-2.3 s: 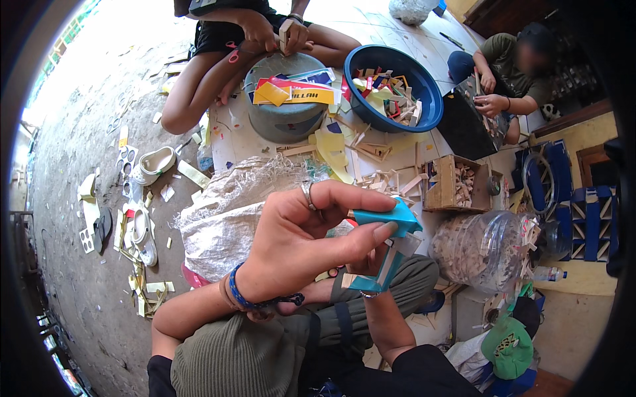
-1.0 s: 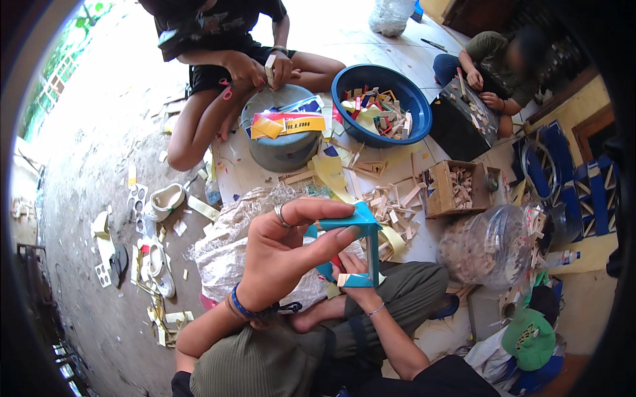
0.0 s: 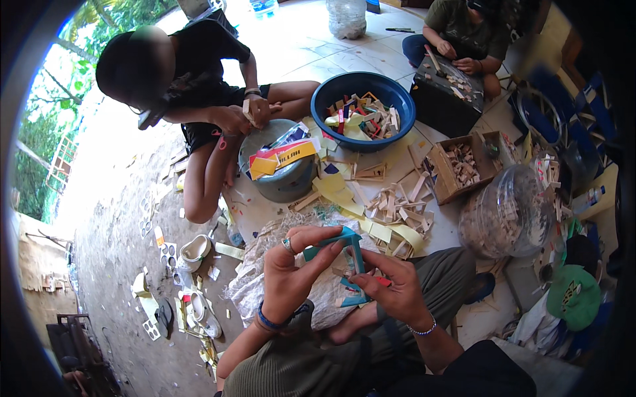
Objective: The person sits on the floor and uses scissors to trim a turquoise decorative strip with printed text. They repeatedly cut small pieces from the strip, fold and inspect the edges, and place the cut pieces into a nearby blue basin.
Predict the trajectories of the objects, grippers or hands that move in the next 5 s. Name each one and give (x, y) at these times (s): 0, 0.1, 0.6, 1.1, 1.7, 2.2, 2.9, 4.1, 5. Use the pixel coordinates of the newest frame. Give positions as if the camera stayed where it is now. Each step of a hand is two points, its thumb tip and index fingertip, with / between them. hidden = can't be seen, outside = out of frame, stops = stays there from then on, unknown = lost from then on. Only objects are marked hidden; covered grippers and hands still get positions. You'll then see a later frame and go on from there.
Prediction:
wooden frame with turquoise BISMILLAH strip: (356, 260) (357, 260) (363, 267) (361, 262) (334, 276) (345, 298) (365, 302) (345, 304) (262, 241)
left hand: (337, 251)/(336, 229) (336, 250)/(337, 230) (330, 247)/(336, 230) (336, 249)/(335, 240) (331, 250)/(328, 239) (338, 262)/(329, 253) (347, 275)/(339, 265) (340, 272)/(335, 246) (301, 242)/(301, 219)
right hand: (356, 281)/(355, 250) (357, 281)/(355, 250) (364, 273)/(351, 258) (392, 235)/(358, 245) (354, 261)/(364, 242) (360, 268)/(362, 253) (366, 267)/(366, 253) (363, 270)/(369, 258) (374, 293)/(376, 285)

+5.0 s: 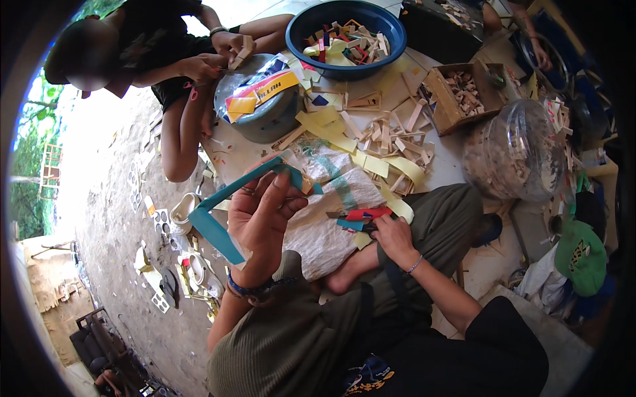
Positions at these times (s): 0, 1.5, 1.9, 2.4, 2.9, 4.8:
wooden frame with turquoise BISMILLAH strip: (231, 191) (287, 273) (300, 270) (302, 267) (303, 269) (226, 192)
black-handled scissors: (371, 227) (355, 219) (357, 212) (355, 206) (354, 206) (382, 209)
left hand: (275, 184)/(275, 157) (287, 222)/(284, 197) (292, 218)/(292, 192) (296, 215)/(294, 185) (294, 213)/(291, 183) (278, 179)/(271, 150)
right hand: (373, 234)/(375, 225) (364, 237)/(390, 210) (369, 229)/(395, 203) (370, 222)/(398, 196) (372, 223)/(400, 197) (384, 221)/(393, 204)

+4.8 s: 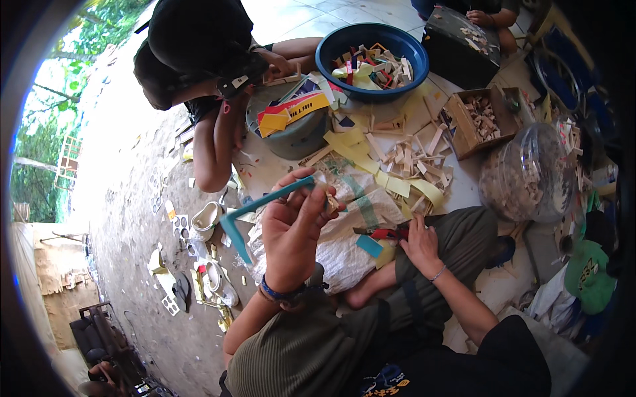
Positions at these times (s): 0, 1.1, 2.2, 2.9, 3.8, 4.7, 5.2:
wooden frame with turquoise BISMILLAH strip: (263, 201) (403, 220) (403, 247) (382, 273) (361, 222) (374, 216) (353, 228)
left hand: (314, 193)/(307, 166) (359, 221)/(336, 176) (356, 228)/(345, 182) (345, 257)/(346, 223) (349, 266)/(339, 228) (351, 255)/(331, 188) (343, 241)/(337, 195)
right hand: (402, 241)/(411, 225) (379, 222)/(388, 197) (388, 237)/(404, 228) (366, 284)/(378, 272) (372, 253)/(380, 243) (370, 257)/(385, 245) (365, 255)/(382, 222)

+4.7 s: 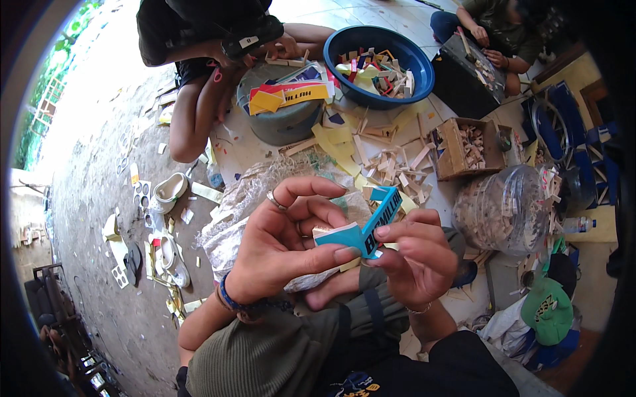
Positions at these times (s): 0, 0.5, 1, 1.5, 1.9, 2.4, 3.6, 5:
wooden frame with turquoise BISMILLAH strip: (376, 222) (351, 231) (336, 190) (349, 167) (359, 169) (324, 159) (269, 173) (270, 172)
black-handled scissors: hidden hidden (334, 245) (334, 245) (343, 249) (355, 253) (370, 244) (365, 254)
left hand: (344, 260)/(333, 184) (339, 243)/(336, 193) (312, 212)/(304, 161) (323, 234)/(307, 181) (326, 257)/(314, 223) (317, 251)/(297, 220) (313, 255)/(259, 220) (305, 255)/(249, 210)
right hand: (363, 264)/(386, 254) (358, 262)/(383, 230) (348, 230)/(358, 230) (325, 253)/(352, 249) (325, 252)/(351, 249) (352, 263)/(357, 264) (339, 280)/(371, 234) (350, 290)/(380, 252)

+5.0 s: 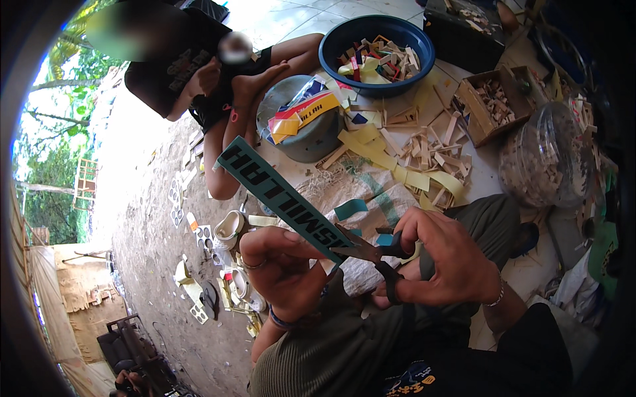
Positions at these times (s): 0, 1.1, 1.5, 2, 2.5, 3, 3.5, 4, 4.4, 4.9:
wooden frame with turquoise BISMILLAH strip: (285, 200) (296, 190) (326, 191) (333, 176) (353, 188) (401, 186) (410, 189) (331, 171) (327, 145) (325, 191)
black-handled scissors: (378, 255) (425, 188) (387, 187) (421, 166) (391, 253) (392, 255) (392, 255) (392, 255) (389, 251) (337, 244)
left hand: (335, 264)/(276, 237) (339, 257)/(284, 221) (344, 258)/(299, 226) (351, 247)/(316, 222) (348, 221)/(341, 198) (373, 232)/(374, 215) (382, 229)/(380, 197) (338, 189)/(329, 165) (317, 171)/(323, 157) (314, 197)/(328, 185)
right hand: (388, 288)/(411, 245) (388, 247)/(393, 210) (357, 242)/(357, 188) (387, 204)/(390, 178) (402, 264)/(404, 256) (408, 198)/(390, 190) (420, 196)/(400, 183) (402, 248)/(410, 244) (407, 261)/(412, 254) (399, 263)/(411, 239)

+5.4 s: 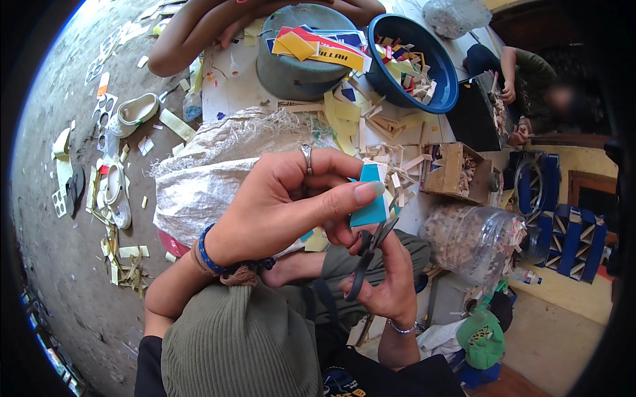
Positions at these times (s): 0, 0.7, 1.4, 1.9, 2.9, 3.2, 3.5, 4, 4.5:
right hand: (334, 287)/(365, 250) (345, 301)/(365, 267) (355, 301)/(358, 262) (349, 301)/(373, 272) (353, 301)/(355, 265) (349, 302)/(359, 268) (343, 292)/(365, 263) (347, 291)/(360, 265) (346, 285)/(362, 269)

